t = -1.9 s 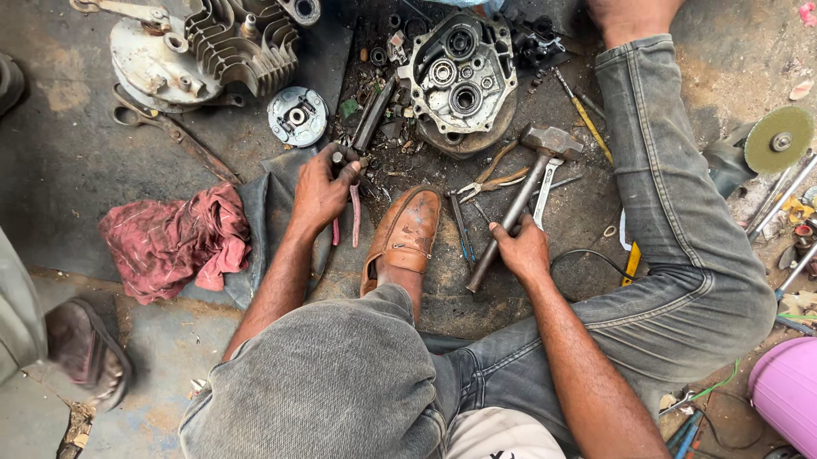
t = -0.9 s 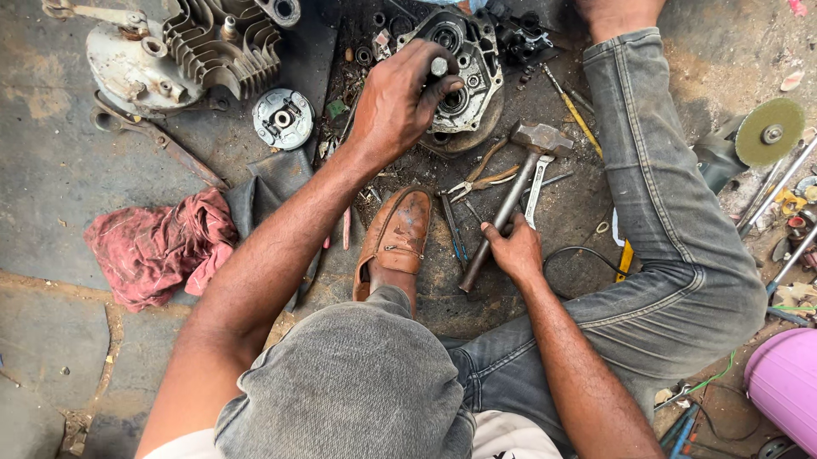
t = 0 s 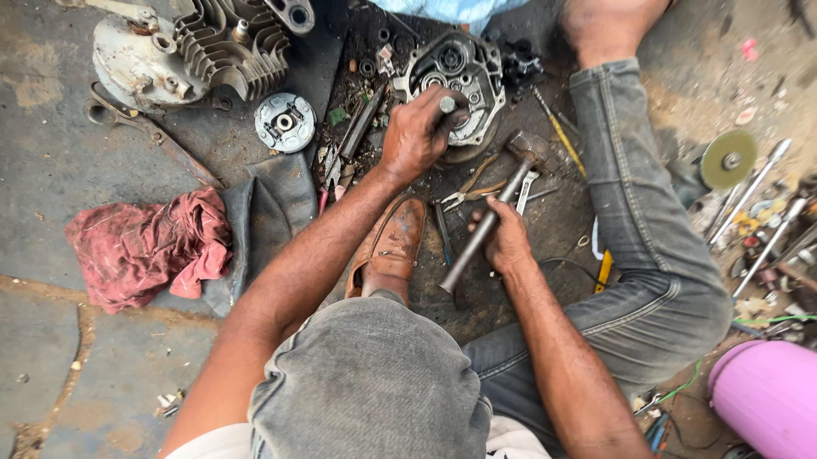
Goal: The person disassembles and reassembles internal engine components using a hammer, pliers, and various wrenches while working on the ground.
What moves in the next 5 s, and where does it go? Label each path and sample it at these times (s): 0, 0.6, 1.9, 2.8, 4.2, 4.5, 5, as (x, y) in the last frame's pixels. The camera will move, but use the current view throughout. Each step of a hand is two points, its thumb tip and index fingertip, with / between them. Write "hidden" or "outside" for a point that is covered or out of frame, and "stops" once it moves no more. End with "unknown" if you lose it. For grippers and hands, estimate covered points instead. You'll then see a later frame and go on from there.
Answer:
steel-handled hammer: (498, 208) (555, 225) (512, 187) (563, 199) (531, 273) (550, 239) (558, 169)
thin steel punch: (446, 107) (454, 119) (450, 112) (425, 89) (460, 57) (473, 84) hidden
left hand: (463, 111)/(463, 104) (456, 119)/(464, 109) (455, 107)/(465, 93) (444, 100)/(440, 89) (467, 87)/(460, 66) (470, 98)/(463, 92) (465, 122)/(467, 99)
right hand: (490, 201)/(491, 203) (538, 258)/(574, 206) (508, 223)/(521, 164) (555, 244)/(587, 178) (525, 272)/(538, 231) (546, 261)/(568, 206) (568, 204)/(620, 124)

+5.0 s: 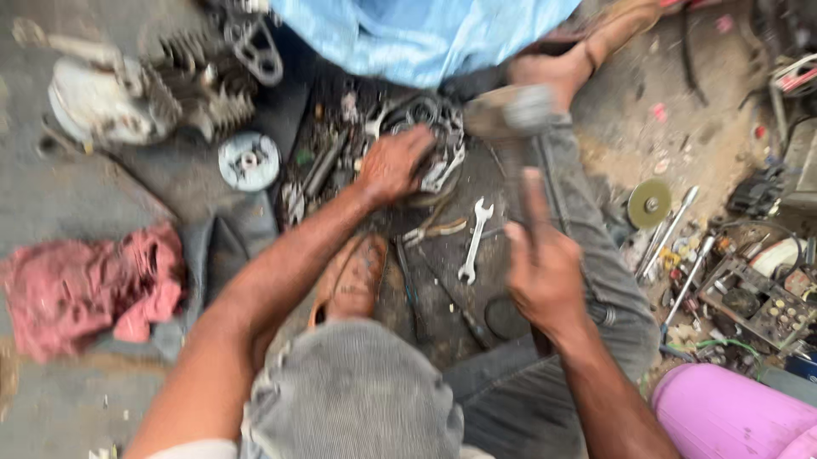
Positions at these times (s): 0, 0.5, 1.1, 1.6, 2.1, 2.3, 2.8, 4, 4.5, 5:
steel-handled hammer: (520, 191) (512, 201) (562, 215) (524, 232) (650, 187) (478, 204) (571, 217) (522, 229) (532, 200) (516, 256)
thin steel punch: hidden hidden (423, 123) (425, 147) (441, 159) (433, 150) (412, 124) hidden hidden (368, 167)
left hand: (433, 158)/(433, 138) (430, 156)/(436, 135) (431, 145)/(421, 132) (421, 153)/(426, 146) (420, 168)/(438, 149) (434, 182)/(442, 148) (418, 143)/(413, 134) (419, 162)/(432, 143) (410, 174)/(433, 143) (367, 173)/(359, 165)
right hand: (530, 220)/(564, 155) (517, 233)/(548, 167) (561, 254)/(589, 197) (522, 260)/(539, 205) (570, 264)/(610, 201) (497, 247)/(512, 191) (564, 268)/(600, 208) (531, 272)/(549, 219) (522, 225)/(555, 176) (516, 253)/(525, 228)

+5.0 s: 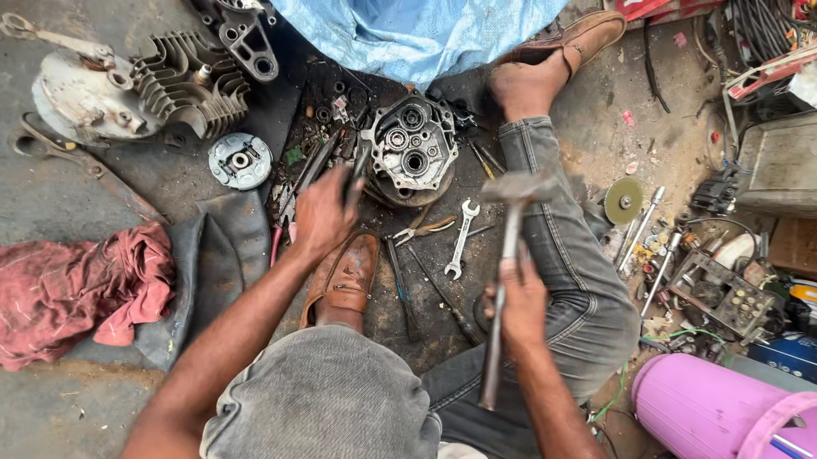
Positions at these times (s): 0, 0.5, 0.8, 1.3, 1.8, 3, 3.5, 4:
steel-handled hammer: (507, 261) (473, 287) (466, 282) stops
round aluminium engine casing: (411, 147) (411, 147) (413, 141) (394, 130) (350, 190) (368, 184) (372, 170) (373, 170)
left hand: (356, 178)/(348, 171) (389, 213)/(373, 174) (402, 186)/(406, 161) (377, 133)/(383, 136) (313, 198)/(334, 186) (337, 195)/(358, 184) (308, 173)/(336, 175) (340, 161)/(332, 166)
right hand: (507, 259)/(515, 234) (465, 274)/(478, 257) (457, 272)/(470, 255) stops

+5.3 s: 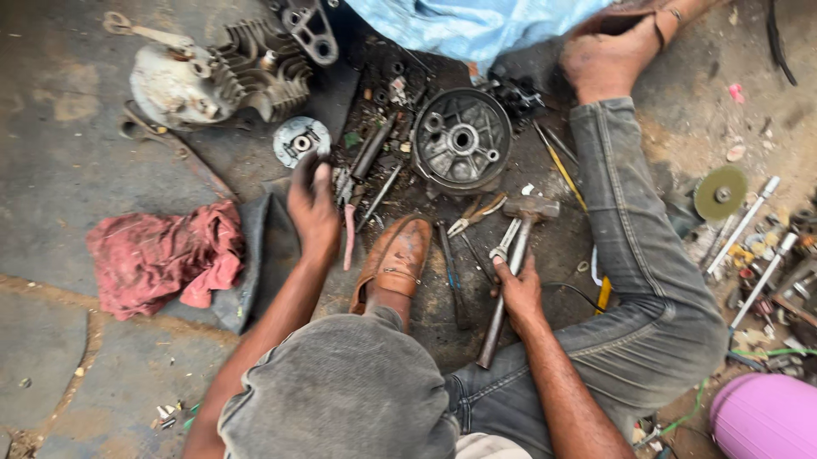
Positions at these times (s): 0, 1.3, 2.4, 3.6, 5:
steel-handled hammer: (512, 268) (504, 253) stops
pliers with red and pink handles: (347, 210) (347, 210) (424, 257) (464, 272) (432, 244)
thick dark steel drift rod: (373, 148) (373, 148) (373, 148) (373, 148) (392, 187)
left hand: (324, 167)/(318, 153) (331, 252)/(308, 243) (335, 248)/(319, 234) (360, 182)/(342, 165) (379, 197)/(363, 180)
right hand: (496, 262)/(518, 241) (353, 250)/(357, 224) (431, 284)/(417, 264) (446, 302)/(437, 297) (415, 290)/(416, 281)

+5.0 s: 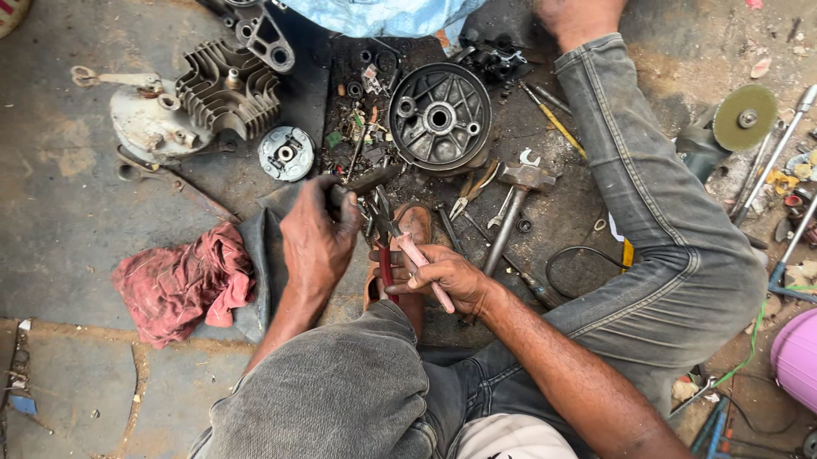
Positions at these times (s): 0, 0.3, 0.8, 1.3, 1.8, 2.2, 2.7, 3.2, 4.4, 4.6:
steel-handled hammer: (507, 226) (507, 226) (507, 226) (507, 226) (507, 226) (507, 226) (504, 231) (538, 229) outside outside
pliers with red and pink handles: (397, 242) (397, 240) (392, 238) (404, 176) (412, 146) (414, 134) (409, 134) (420, 133) (424, 144) (426, 145)
thick dark steel drift rod: (366, 182) (383, 186) (385, 182) (413, 120) (434, 104) (448, 100) (441, 98) (457, 98) (470, 113) (472, 117)
left hand: (352, 197)/(332, 182) (365, 204)/(353, 190) (373, 199)/(358, 184) (401, 228)/(335, 180) (403, 254)/(337, 146) (400, 205)/(354, 131) (396, 202)/(359, 128) (385, 204)/(368, 119) (391, 205)/(375, 126) (389, 209)/(376, 130)
right hand: (414, 282)/(414, 272) (413, 280)/(417, 274) (401, 256)/(380, 256) (408, 191)/(400, 215) (406, 171)/(386, 185) (408, 158)/(384, 164) (493, 217)/(512, 208) (517, 211)/(524, 218) (634, 200)/(633, 196) (533, 184)/(554, 183)

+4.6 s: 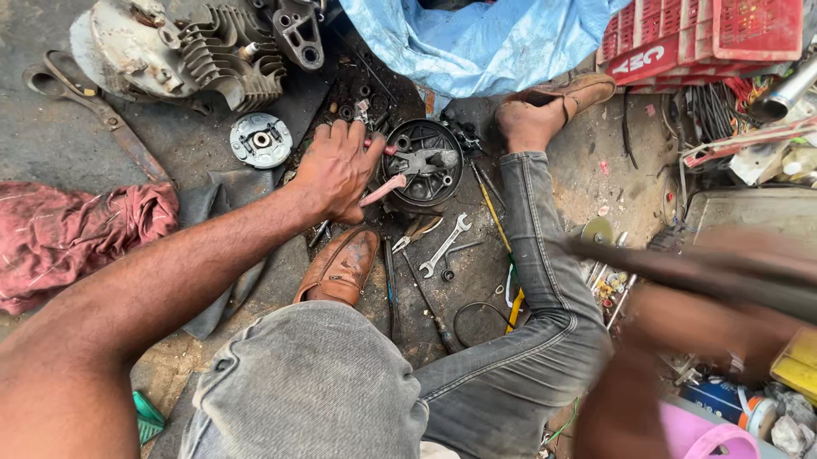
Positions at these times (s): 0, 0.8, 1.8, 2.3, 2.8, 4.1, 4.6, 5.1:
steel-handled hammer: (709, 278) (550, 203) (487, 254) (450, 272) stops
round aluminium engine casing: (423, 163) (423, 163) (423, 163) (423, 163) (423, 163) (466, 252) stops
pliers with red and pink handles: (403, 168) (397, 167) (392, 157) (316, 166) (243, 235) (246, 247) (238, 256) (232, 260)
thick dark steel drift rod: (446, 159) (437, 161) (429, 148) (357, 138) (279, 200) (294, 219) stops
left hand: (352, 214)/(368, 141) (350, 214)/(361, 137) (343, 205)/(355, 136) (306, 240)/(287, 157) (261, 296)/(218, 248) (255, 289)/(218, 264) (247, 299)/(214, 270) (244, 297)/(211, 270)
right hand: (483, 222)/(494, 226) (488, 228)/(490, 240) (482, 260)/(469, 275) (432, 266)/(430, 278) (411, 257)/(436, 243) (492, 261)/(496, 244) (503, 249)/(490, 234) (504, 249)/(484, 235)

